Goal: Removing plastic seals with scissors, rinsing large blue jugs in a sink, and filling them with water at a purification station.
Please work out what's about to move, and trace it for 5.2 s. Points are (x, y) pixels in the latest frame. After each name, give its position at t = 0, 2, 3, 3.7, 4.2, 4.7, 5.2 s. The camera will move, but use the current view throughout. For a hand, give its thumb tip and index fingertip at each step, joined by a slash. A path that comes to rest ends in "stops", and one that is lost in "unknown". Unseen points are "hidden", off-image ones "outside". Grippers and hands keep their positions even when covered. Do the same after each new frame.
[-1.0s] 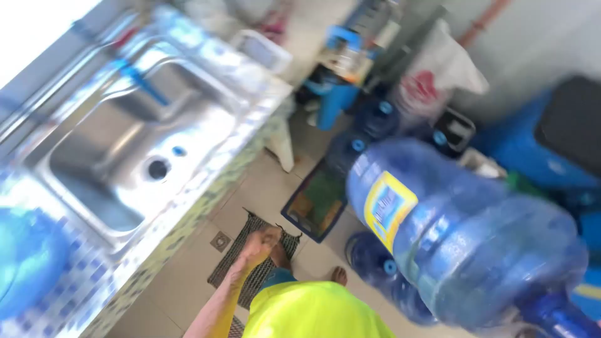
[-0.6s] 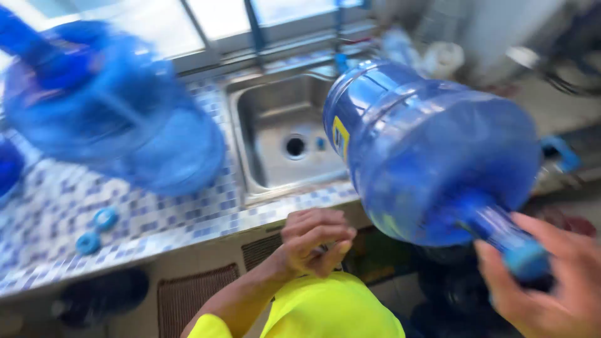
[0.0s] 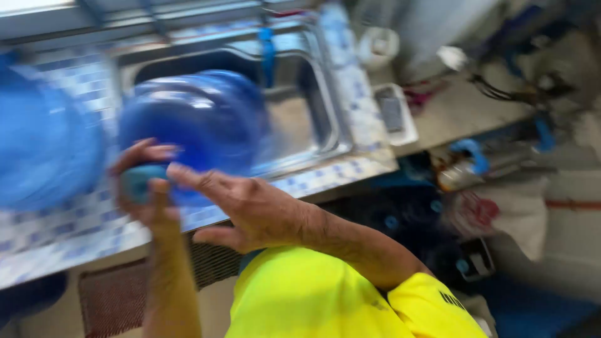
large blue water jug with yellow label: (195, 131) (200, 127) (188, 126) (209, 122) (226, 118) (218, 124) (212, 130)
pink-handled scissors: (420, 96) (440, 97) (385, 152) (245, 231) (250, 221) (239, 227) (232, 228)
blue plastic neck seal: hidden (143, 183) (153, 181) (195, 162) (211, 159) (196, 164) (190, 165)
left hand: (165, 175)/(147, 144) (107, 205)/(112, 174) (120, 188)/(129, 174) (151, 170)/(179, 166) (169, 168)/(193, 165) (151, 174)/(172, 167) (142, 177)/(165, 169)
right hand: (196, 232)/(175, 164) (460, 90)/(463, 91) (388, 125)/(378, 115) (225, 206)/(231, 214) (231, 196)/(233, 206) (213, 195)/(219, 202) (201, 189)/(209, 200)

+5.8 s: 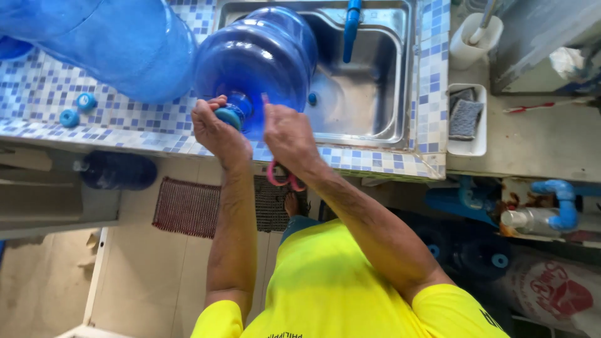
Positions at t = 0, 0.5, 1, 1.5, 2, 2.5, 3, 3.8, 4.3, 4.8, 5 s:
large blue water jug with yellow label: (256, 68) (247, 61) (245, 61) (236, 56) (228, 50) (225, 45) (220, 49) (220, 49) (220, 49) (227, 56) (231, 56)
pink-handled scissors: (276, 155) (264, 170) (258, 169) (284, 148) (256, 120) (240, 105) (254, 102) (272, 126) (278, 135) (257, 83) (266, 104)
blue plastic neck seal: (239, 105) (230, 108) (235, 107) (236, 109) (229, 107) (222, 106) (208, 116) (264, 148) (235, 98) (226, 99) (230, 101)
left hand: (201, 103)/(220, 111) (192, 108)/(210, 111) (198, 107)/(216, 116) (201, 113)/(217, 122) (203, 113)/(220, 123) (209, 105)/(209, 97) (200, 117)/(212, 118) (274, 162)/(282, 167) (245, 129)/(184, 100) (232, 119)/(201, 97) (229, 120)/(204, 94)
right hand: (267, 106)/(262, 126) (237, 126)/(246, 147) (237, 116)/(241, 141) (260, 125)/(267, 137) (236, 112)/(240, 110) (217, 92)/(228, 93) (227, 98)/(223, 99) (243, 128)/(237, 114) (239, 111)/(243, 116) (239, 64)/(244, 70) (232, 106)/(231, 95)

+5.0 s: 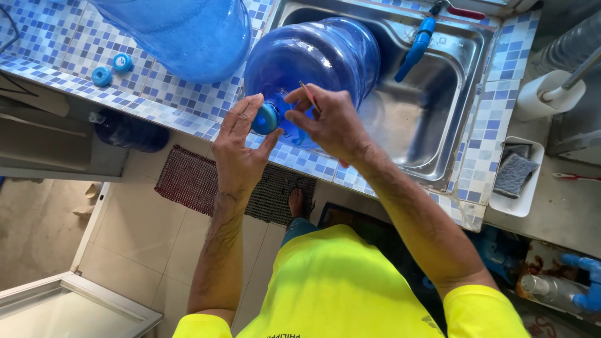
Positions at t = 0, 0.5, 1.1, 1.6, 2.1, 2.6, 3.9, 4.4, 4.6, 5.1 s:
large blue water jug with yellow label: (310, 73) (316, 68) (319, 76) (327, 77) (343, 79) (321, 84) hidden hidden hidden (437, 120)
pink-handled scissors: (321, 120) (307, 133) (314, 149) (324, 160) (296, 178) (358, 116) outside outside outside (531, 230)
blue plastic neck seal: (285, 108) (284, 112) (297, 133) (301, 154) (275, 150) (328, 69) outside hidden hidden hidden
left hand: (278, 127)/(260, 96) (277, 131)/(263, 98) (288, 141)/(280, 107) (286, 145)/(284, 108) (278, 127)/(297, 106) (335, 146)/(308, 92) unknown
right hand: (285, 114)/(288, 103) (279, 118)/(281, 117) (303, 144)/(300, 145) (304, 146)/(306, 131) (278, 165)/(272, 160) (336, 47)/(331, 57) outside outside outside (580, 224)/(580, 219)

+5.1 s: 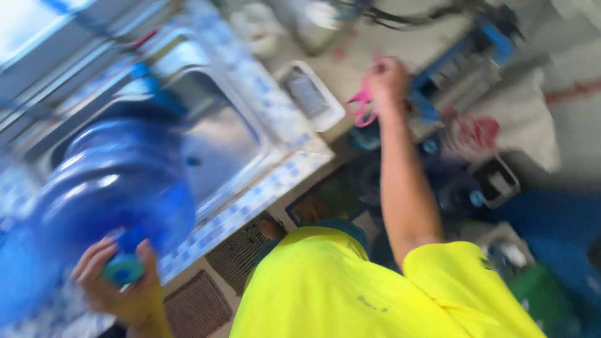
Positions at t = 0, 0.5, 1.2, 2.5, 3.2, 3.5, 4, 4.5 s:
large blue water jug with yellow label: (117, 192) (24, 240) (40, 230) (93, 167) (103, 154) (103, 158) (114, 161) (116, 170)
pink-handled scissors: (366, 99) (357, 59) stops
red valve lever: (144, 39) (144, 39) (153, 19) (138, 28) stops
left hand: (141, 240)/(111, 249) (74, 266)/(42, 272) (126, 270)/(95, 265) (108, 169)/(48, 125) outside outside outside outside
right hand: (377, 67)/(375, 63) (210, 49)/(210, 55) outside (110, 161)/(108, 119) (109, 152)/(109, 110) (108, 150)/(109, 107) (120, 151)/(120, 107) (119, 158)/(114, 114)

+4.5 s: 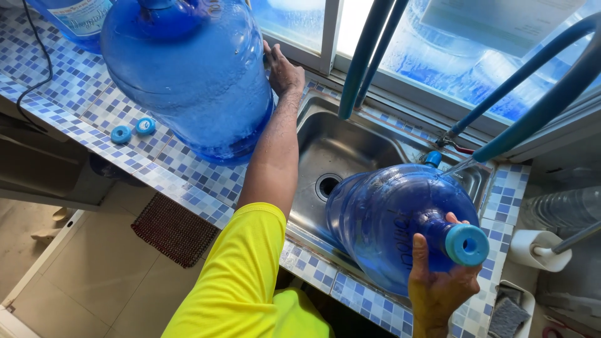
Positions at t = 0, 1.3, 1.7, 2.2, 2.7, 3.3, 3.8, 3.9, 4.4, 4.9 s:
large blue water jug with yellow label: (402, 228) (418, 217) (411, 211) (399, 209) (395, 202) (403, 197) (330, 176) (329, 176) (352, 194) (349, 189)
gray scrubbing sponge: (507, 316) (509, 298) (497, 295) (467, 194) (430, 170) (440, 167) (374, 191) (373, 195) (386, 181) (393, 211)
left hand: (288, 70)/(278, 45) (440, 165)/(430, 146) (435, 157)/(431, 135) (447, 167)/(425, 147) (436, 157)/(419, 152) (433, 171)/(419, 148) (281, 146)/(268, 138) (278, 147)/(267, 139) (301, 167)/(297, 145) (306, 155)/(307, 135)
right hand: (420, 233)/(459, 220) (501, 318)/(510, 297) (502, 311)/(503, 305) (457, 190)/(478, 197) (430, 156)/(421, 167) (444, 156)/(429, 148) (379, 183)/(378, 178) (377, 190)/(376, 186) (382, 173)/(377, 177) (399, 201)/(399, 187)

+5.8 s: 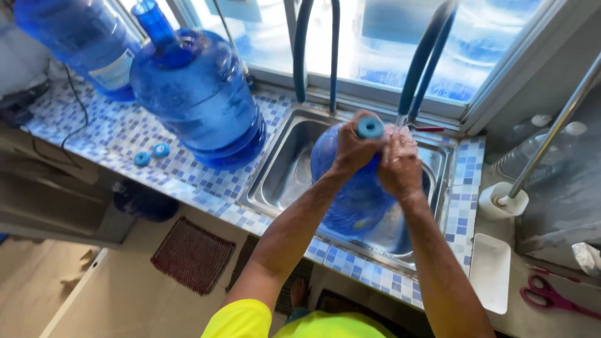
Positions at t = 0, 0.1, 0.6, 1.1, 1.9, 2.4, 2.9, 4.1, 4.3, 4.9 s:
large blue water jug with yellow label: (355, 183) (346, 170) (351, 176) (346, 165) (355, 162) (362, 159) (390, 145) (343, 166) (352, 170) (349, 159)
gray scrubbing sponge: (399, 146) (378, 155) (389, 146) (382, 144) (387, 142) (391, 139) (401, 141) (388, 133) (391, 128) (369, 127)
left hand: (389, 141)/(381, 124) (375, 116)/(351, 108) (380, 99)/(370, 102) (362, 95)/(358, 101) (226, 55)/(197, 72) (237, 112)/(240, 124) (386, 110)/(388, 114) (381, 108)/(365, 102) (383, 124)/(377, 117) (355, 107)/(345, 107)
right hand: (385, 149)/(384, 134) (359, 164)/(361, 140) (365, 149)/(370, 125) (353, 152)/(361, 131) (342, 148)/(373, 123) (348, 150)/(376, 126) (391, 147)/(389, 127) (370, 129)/(373, 122) (375, 123)/(371, 117) (359, 120)/(355, 112)

